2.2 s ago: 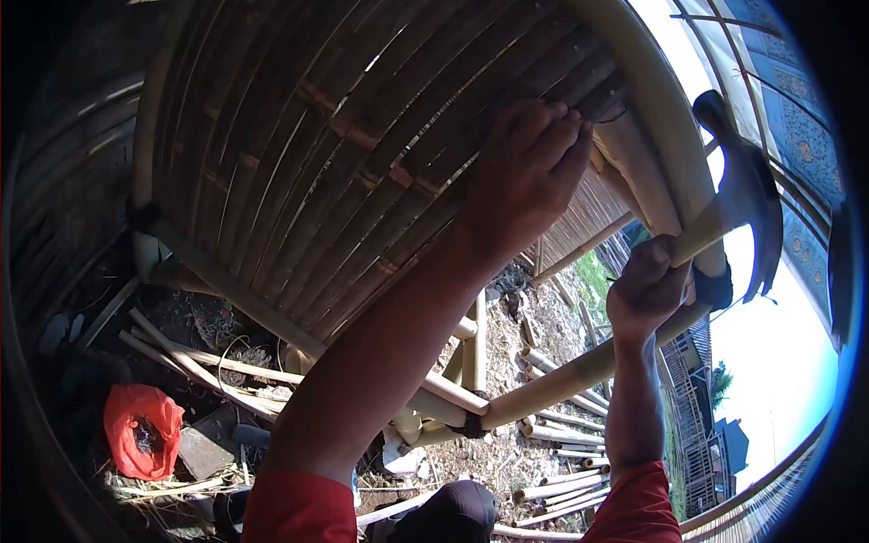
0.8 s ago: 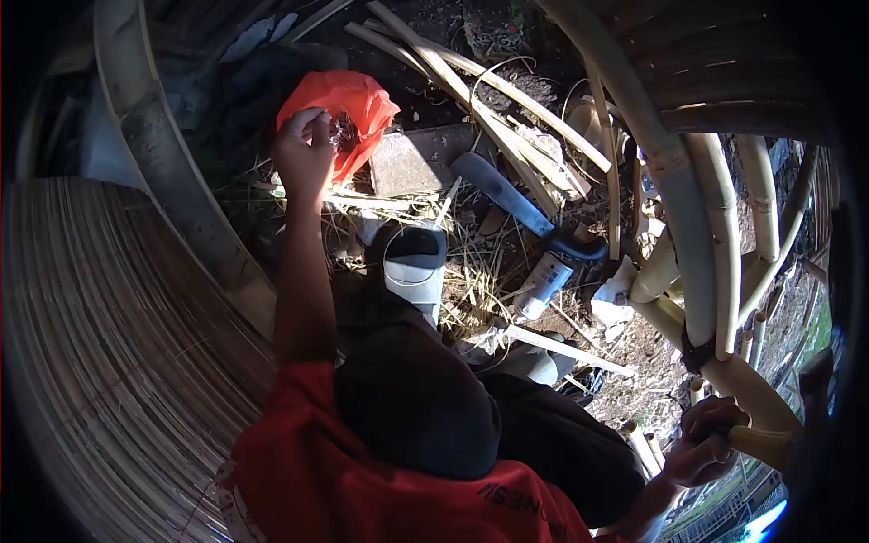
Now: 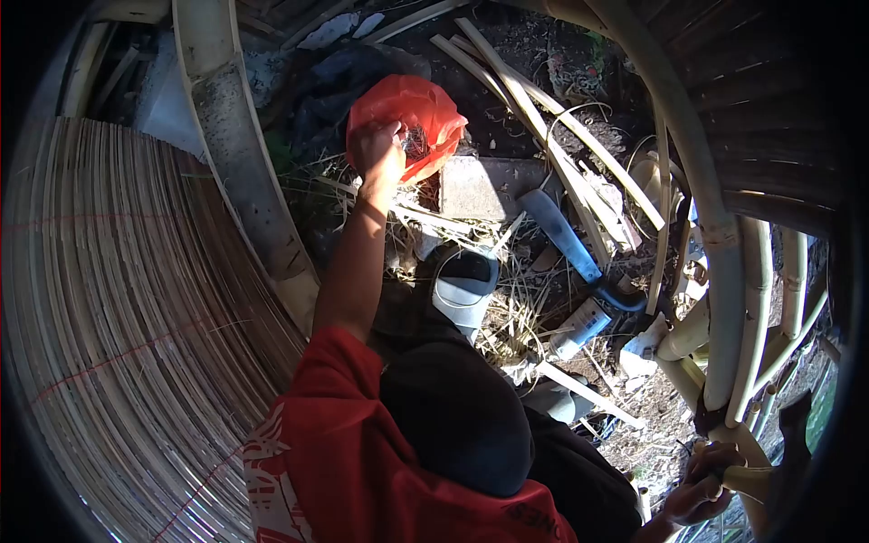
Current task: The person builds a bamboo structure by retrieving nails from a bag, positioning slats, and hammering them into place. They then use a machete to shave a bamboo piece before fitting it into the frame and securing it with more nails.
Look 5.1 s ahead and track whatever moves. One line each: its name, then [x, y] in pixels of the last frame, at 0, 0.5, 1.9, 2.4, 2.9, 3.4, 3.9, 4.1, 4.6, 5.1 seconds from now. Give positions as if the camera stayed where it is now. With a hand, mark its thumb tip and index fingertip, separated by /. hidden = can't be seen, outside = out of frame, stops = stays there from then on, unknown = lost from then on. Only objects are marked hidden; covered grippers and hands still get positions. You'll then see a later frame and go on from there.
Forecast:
claw hammer with yellow handle: [747, 481] [744, 479] [814, 385] [791, 317] [795, 326] [811, 312] [808, 330] [807, 325] [787, 261] [780, 268]
small metal nail: hidden hidden [768, 74] [734, 227] hidden hidden hidden hidden hidden hidden
left hand: [395, 134]/[395, 124] [400, 125]/[405, 122] [769, 108]/[757, 81] [729, 234]/[725, 226] [726, 208]/[718, 196] [729, 216]/[723, 207] [719, 220]/[711, 212] [723, 217]/[720, 207] stops
right hand: [718, 483]/[706, 462] [711, 490]/[702, 463] [785, 427]/[762, 416] [777, 371]/[768, 354] [775, 395]/[766, 374] [794, 391]/[781, 368] [790, 404]/[777, 386] [793, 403]/[787, 383] [807, 344]/[809, 314] [808, 329]/[819, 300]

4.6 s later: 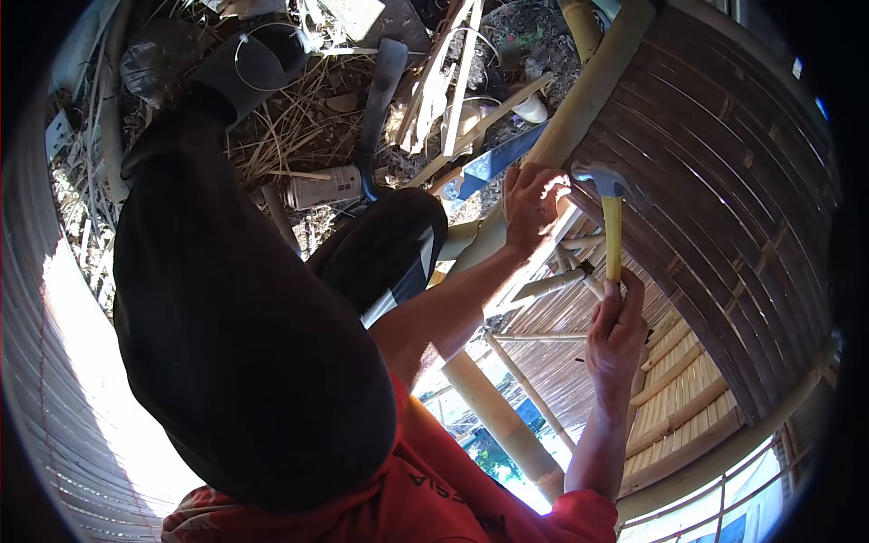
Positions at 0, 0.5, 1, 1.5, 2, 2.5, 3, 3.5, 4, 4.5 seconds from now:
claw hammer with yellow handle: [612, 238] [596, 240] [605, 230] [611, 226] [629, 290] [607, 284] [584, 277] [594, 208] [593, 219] [616, 228]
left hand: [558, 184]/[562, 179] [556, 185]/[562, 177] [563, 190]/[567, 183] [560, 189]/[566, 179] [554, 192]/[551, 175] [536, 214]/[561, 196] [535, 215]/[563, 195] [554, 196]/[528, 156] [555, 208]/[541, 167] [554, 196]/[527, 158]
right hand: [612, 287]/[613, 273] [605, 282]/[617, 272] [612, 274]/[623, 257] [619, 275]/[631, 257] [621, 332]/[624, 321] [610, 322]/[621, 309] [597, 317]/[614, 286] [622, 269]/[616, 227] [622, 281]/[612, 240] [630, 287]/[617, 250]

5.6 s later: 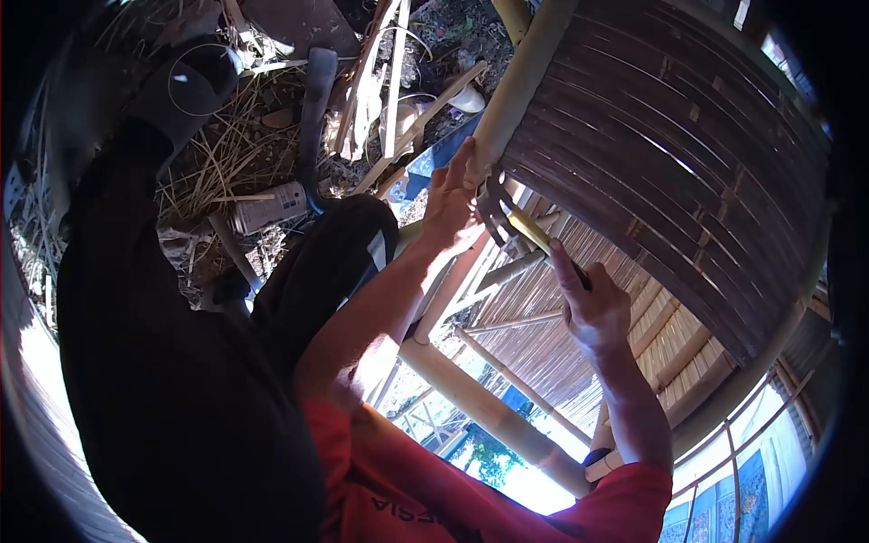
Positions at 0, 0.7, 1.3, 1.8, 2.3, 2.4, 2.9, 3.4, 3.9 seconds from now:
claw hammer with yellow handle: [531, 232] [523, 242] [529, 212] [542, 203] [537, 215] [525, 216] [524, 206] [513, 239] [498, 310]
left hand: [477, 182]/[481, 159] [481, 184]/[472, 150] [489, 198]/[491, 168] [486, 202]/[495, 172] [485, 190]/[462, 153] [485, 192]/[459, 152] [484, 199]/[460, 152] [486, 197]/[460, 155] [494, 201]/[466, 148]
right hand: [571, 276]/[558, 243] [567, 273]/[555, 242] [561, 270]/[547, 241] [568, 259]/[555, 224] [560, 278]/[554, 252] [561, 275]/[551, 242] [567, 256]/[553, 223] [540, 282]/[534, 247] [441, 321]/[460, 322]

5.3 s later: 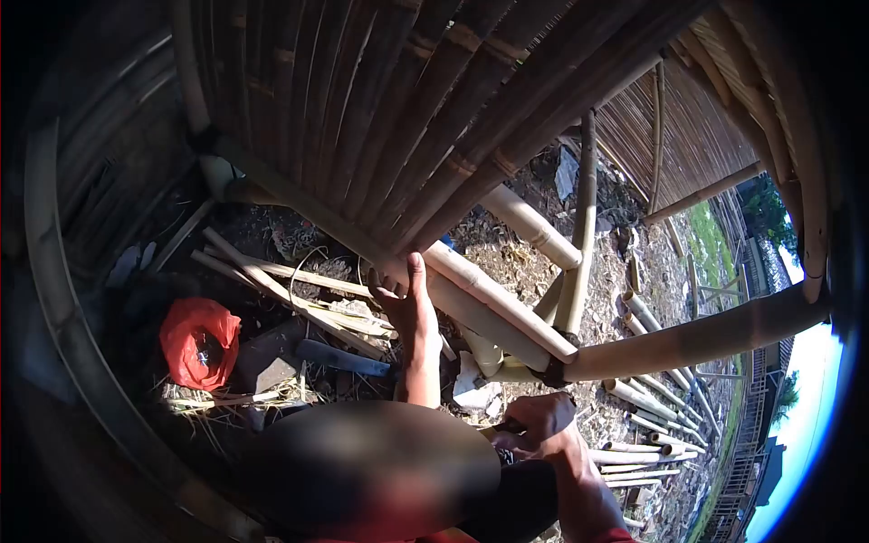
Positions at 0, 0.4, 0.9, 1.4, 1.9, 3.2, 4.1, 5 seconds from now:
claw hammer with yellow handle: [505, 432] [503, 435] [435, 468] [434, 439] stops
flat brown bamboo slat: [272, 285] [272, 285] [272, 285] [313, 312] [375, 294] [480, 148] [522, 59] [519, 72]
left hand: [410, 255]/[379, 258] [421, 150]/[327, 123] [321, 137]/[286, 120] [323, 239]/[305, 209] [377, 317]/[373, 306] [417, 270]/[406, 247] [444, 279]/[418, 284] [444, 279]/[422, 286]
right hand: [485, 442]/[518, 426] [553, 452]/[565, 439] [454, 453]/[466, 434] [375, 351]/[370, 343] [589, 297]/[586, 253] [516, 205]/[525, 189] [521, 206]/[541, 171] [515, 210]/[526, 181]

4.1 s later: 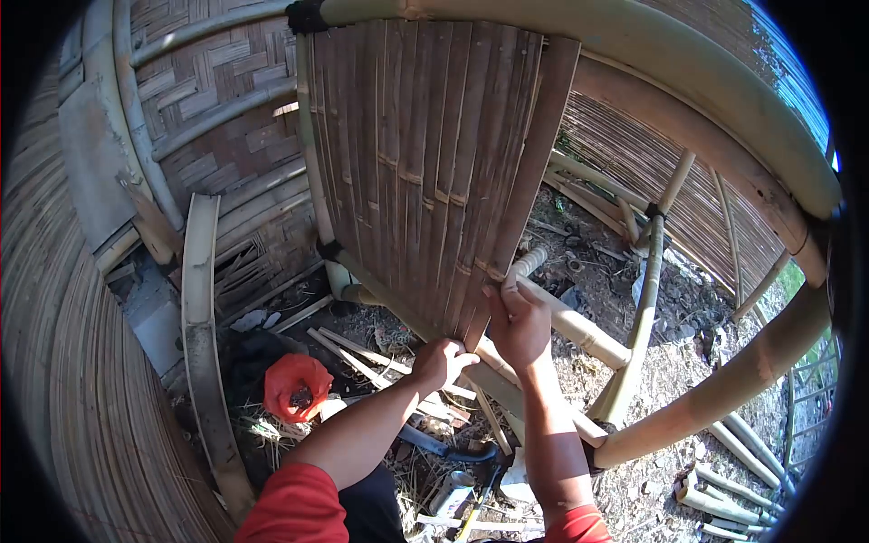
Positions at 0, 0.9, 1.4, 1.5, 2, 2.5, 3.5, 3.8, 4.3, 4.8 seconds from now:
flat brown bamboo slat: [527, 190] [514, 212] [512, 220] [512, 219] [514, 209] [489, 218] [481, 224] [480, 224] [495, 230] [471, 316]
left hand: [478, 359]/[462, 363] [477, 358]/[464, 364] [474, 358]/[461, 360] [473, 358]/[460, 359] [472, 358]/[459, 358] [473, 357]/[459, 357] [472, 356]/[461, 357] [472, 356]/[460, 356] [466, 358]/[455, 354] [437, 337]/[478, 301]
right hand: [492, 288]/[505, 265] [491, 292]/[498, 273] [489, 294]/[500, 267] [488, 295]/[499, 267] [488, 296]/[499, 264] [489, 297]/[501, 265] [484, 282]/[498, 266] [483, 281]/[498, 263] [497, 290]/[517, 272] [487, 387]/[487, 340]

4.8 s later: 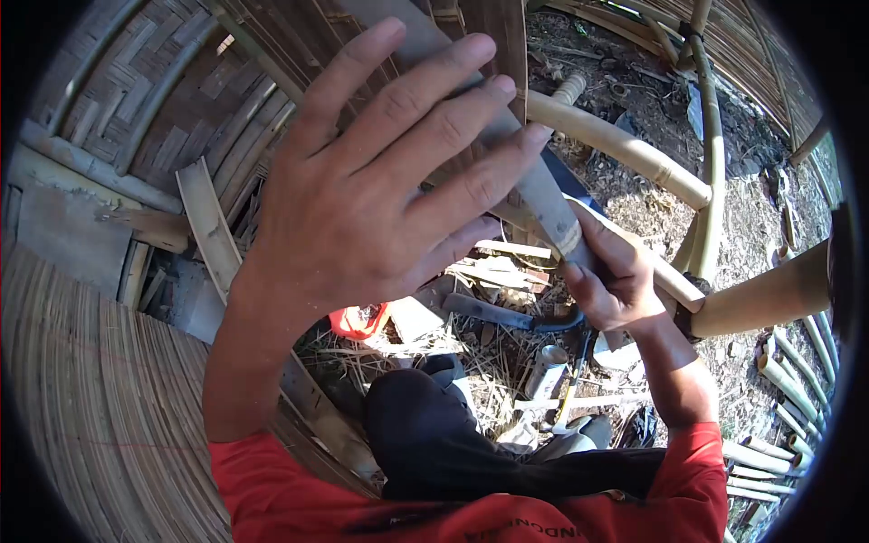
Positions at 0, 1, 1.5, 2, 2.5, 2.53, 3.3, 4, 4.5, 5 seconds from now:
flat brown bamboo slat: [523, 170] [482, 325] [414, 336] [400, 341] [366, 338] [366, 336] [365, 339] [401, 316] stops
machete with dark handle: [502, 316] [502, 316] [502, 316] [502, 315] [505, 310] [506, 309] [380, 250] [419, 270] [409, 304] [395, 309]
left hand: [478, 217]/[528, 142] [435, 347]/[420, 330] [392, 356]/[373, 353] [392, 352]/[378, 363] [363, 349]/[349, 351] [363, 347]/[349, 350] [318, 360]/[251, 311] [249, 356]/[331, 380] [255, 370]/[337, 387] [270, 375]/[349, 391]
right hand: [569, 267]/[555, 199] [541, 332]/[509, 294] [550, 335]/[549, 320] [559, 324]/[548, 311] [555, 347]/[563, 342] [556, 350]/[562, 344] [410, 324]/[406, 321] [476, 335]/[463, 322] [461, 351]/[455, 331] [471, 358]/[462, 333]

